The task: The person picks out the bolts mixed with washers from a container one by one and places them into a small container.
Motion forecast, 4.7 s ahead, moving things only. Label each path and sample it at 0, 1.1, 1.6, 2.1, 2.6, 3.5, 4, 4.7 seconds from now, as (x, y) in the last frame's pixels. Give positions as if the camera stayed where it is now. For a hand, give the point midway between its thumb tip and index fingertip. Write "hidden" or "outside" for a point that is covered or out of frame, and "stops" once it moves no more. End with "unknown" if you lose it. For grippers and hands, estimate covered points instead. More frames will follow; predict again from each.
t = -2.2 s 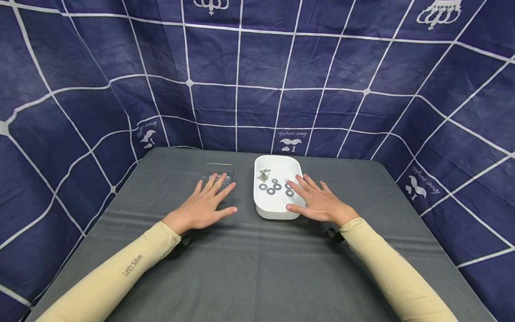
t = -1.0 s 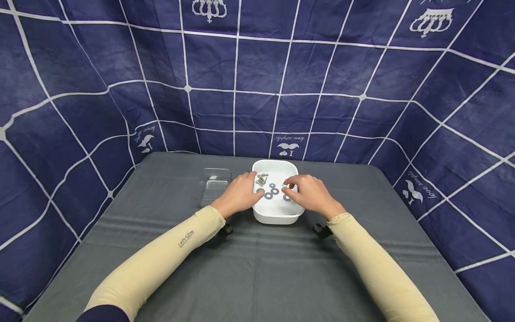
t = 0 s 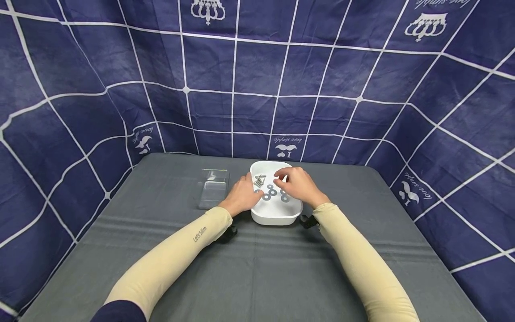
right hand: (272, 181) (265, 170) (260, 174) (259, 178) (263, 181) stops

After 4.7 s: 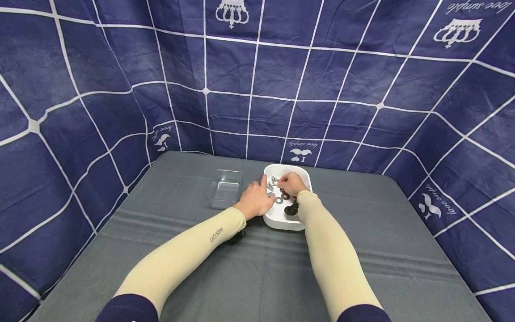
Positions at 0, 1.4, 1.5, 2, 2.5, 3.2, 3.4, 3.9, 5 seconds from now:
small silver bolt: (277, 181) (275, 181) (276, 180) (274, 178) (275, 177) (272, 171) (270, 169) (264, 168) (251, 167)
left hand: (266, 185) (266, 187) (266, 186) (266, 186) (266, 186) (258, 180) (251, 177) (232, 176) (212, 178)
right hand: (276, 187) (275, 185) (276, 185) (276, 181) (277, 176) (274, 171) (272, 170) (266, 169) (253, 169)

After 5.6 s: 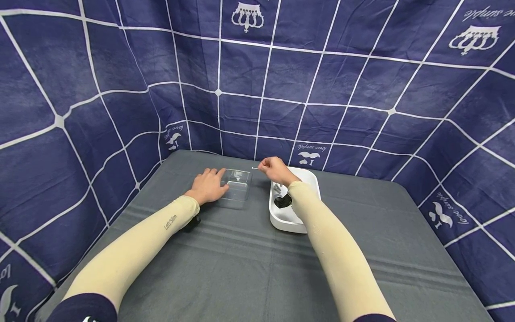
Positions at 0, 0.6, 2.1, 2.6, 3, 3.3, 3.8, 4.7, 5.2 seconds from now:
small silver bolt: (255, 168) (244, 169) (238, 176) (243, 193) (243, 193) (243, 193) (243, 193) (243, 193) hidden
left hand: (222, 178) (221, 178) (224, 178) (224, 178) (223, 178) (224, 178) (223, 178) (237, 174) (249, 176)
right hand: (256, 169) (244, 169) (236, 176) (239, 176) (247, 177) (255, 177) (268, 178) (283, 179) (284, 179)

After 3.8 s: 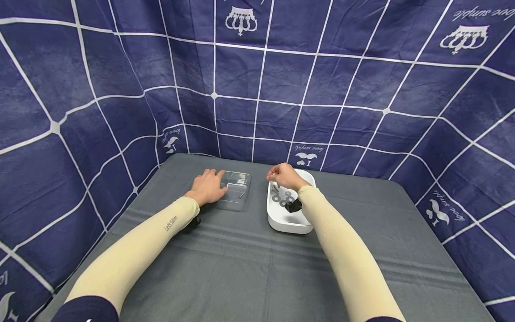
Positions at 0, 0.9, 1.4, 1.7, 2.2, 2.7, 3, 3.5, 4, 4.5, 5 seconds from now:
left hand: (221, 180) (234, 176) (246, 177) (252, 177) (264, 180) (272, 185) stops
right hand: (265, 179) (280, 180) (281, 180) (282, 181) (283, 181) (284, 183) (285, 183) (285, 184) stops

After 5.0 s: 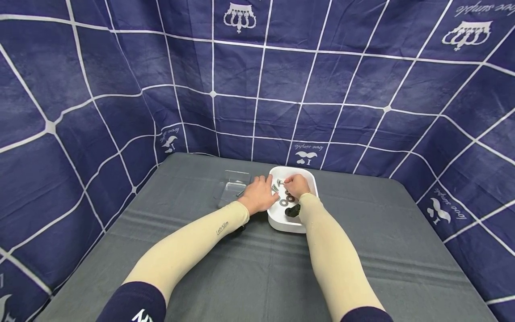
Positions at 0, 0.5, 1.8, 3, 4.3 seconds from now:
small silver bolt: (282, 182) (282, 183) (283, 183) (281, 175) (269, 169)
left hand: (271, 185) (271, 185) (271, 186) (266, 182) (243, 176)
right hand: (283, 186) (284, 187) (285, 186) (282, 176) (269, 170)

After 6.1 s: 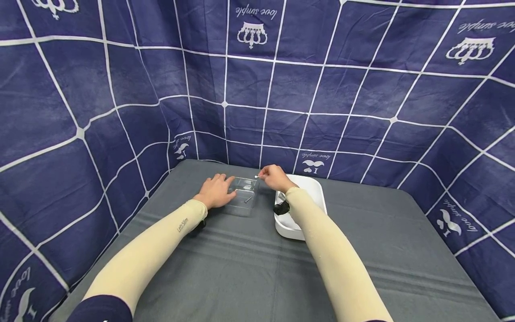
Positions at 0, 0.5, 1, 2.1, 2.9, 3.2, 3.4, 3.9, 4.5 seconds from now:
small silver bolt: (257, 176) (253, 177) (248, 177) (244, 184) (243, 192) (243, 192) (243, 192) (243, 192) hidden
left hand: (231, 185) (230, 185) (230, 185) (230, 185) (230, 186) (230, 185) (230, 186) (231, 186) (247, 182)
right hand: (257, 177) (252, 178) (247, 178) (244, 184) (249, 182) (255, 181) (259, 181) (269, 180) (281, 181)

